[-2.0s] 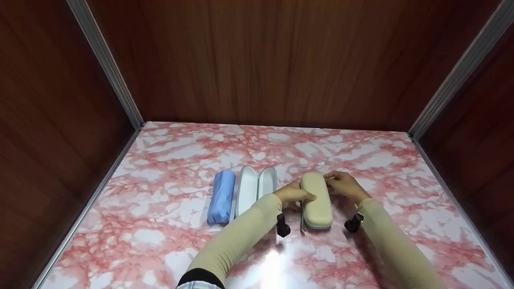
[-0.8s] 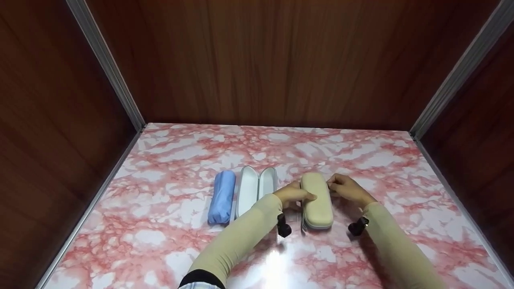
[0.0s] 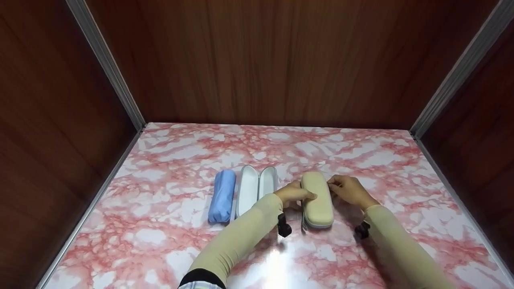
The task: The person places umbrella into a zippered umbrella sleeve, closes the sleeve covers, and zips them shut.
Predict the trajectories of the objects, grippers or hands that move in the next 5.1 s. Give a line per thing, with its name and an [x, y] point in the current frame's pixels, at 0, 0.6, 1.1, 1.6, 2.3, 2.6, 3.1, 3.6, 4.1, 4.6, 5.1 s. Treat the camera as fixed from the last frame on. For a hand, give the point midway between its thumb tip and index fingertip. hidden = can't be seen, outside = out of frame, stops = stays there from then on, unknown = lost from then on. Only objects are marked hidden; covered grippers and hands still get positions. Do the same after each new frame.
right hand: [331, 183] [332, 187] [332, 187] [333, 187] [333, 189] [333, 191] [334, 193] [336, 197] [336, 200] stops

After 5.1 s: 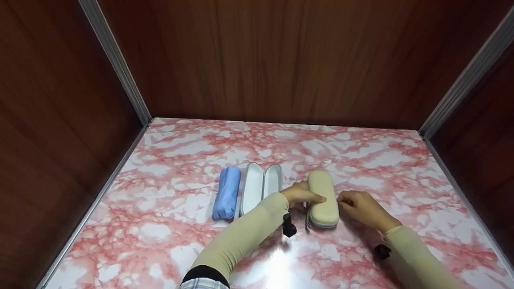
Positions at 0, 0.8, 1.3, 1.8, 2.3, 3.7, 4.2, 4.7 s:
right hand: [341, 202] [343, 212] [345, 219] [347, 223] [343, 228] [336, 230] [334, 230] [339, 214]

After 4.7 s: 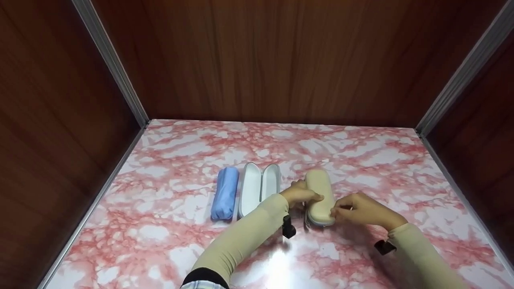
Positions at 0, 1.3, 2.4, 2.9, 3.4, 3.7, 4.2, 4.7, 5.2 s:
left hand: [324, 191] [321, 191] [323, 198] [335, 223] [334, 221] [333, 223] [333, 223] [330, 227] [330, 223]
right hand: [337, 212] [329, 180] [328, 182] [329, 182] [329, 182] [328, 183] stops

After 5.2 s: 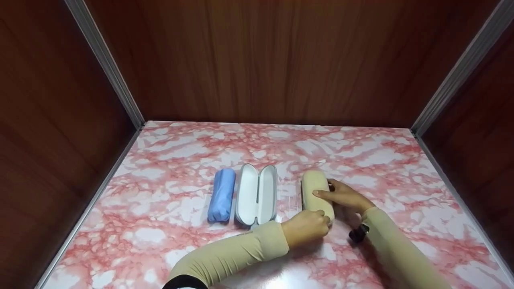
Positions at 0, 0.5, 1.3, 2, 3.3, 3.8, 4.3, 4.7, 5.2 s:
left hand: [327, 223] [321, 224] [317, 221] [310, 219] [306, 213] [306, 212] [305, 212] [304, 216] [305, 221]

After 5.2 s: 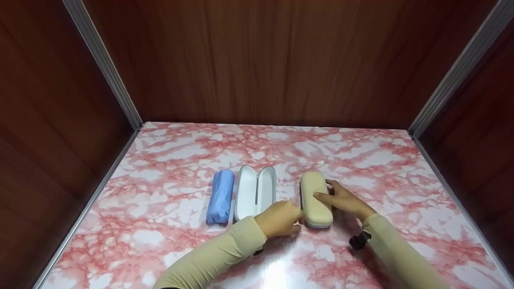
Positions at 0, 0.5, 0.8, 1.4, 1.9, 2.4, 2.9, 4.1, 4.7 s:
left hand: [304, 222] [298, 218] [296, 217] [279, 201] [256, 189] [246, 187] [244, 191] [241, 193] [242, 195]
right hand: [324, 183] [327, 182] [326, 181] [315, 179] [293, 183] [284, 183] [278, 184] [270, 185] [270, 183]

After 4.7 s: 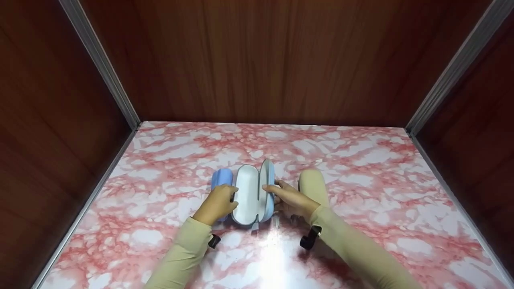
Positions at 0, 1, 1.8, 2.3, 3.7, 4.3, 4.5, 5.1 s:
folded blue umbrella: [220, 195] [220, 196] [220, 195] [219, 194] [243, 189] [247, 194] stops
left hand: [241, 194] [225, 189] [226, 188] [224, 186] [248, 181] [252, 185] [252, 187] [251, 181]

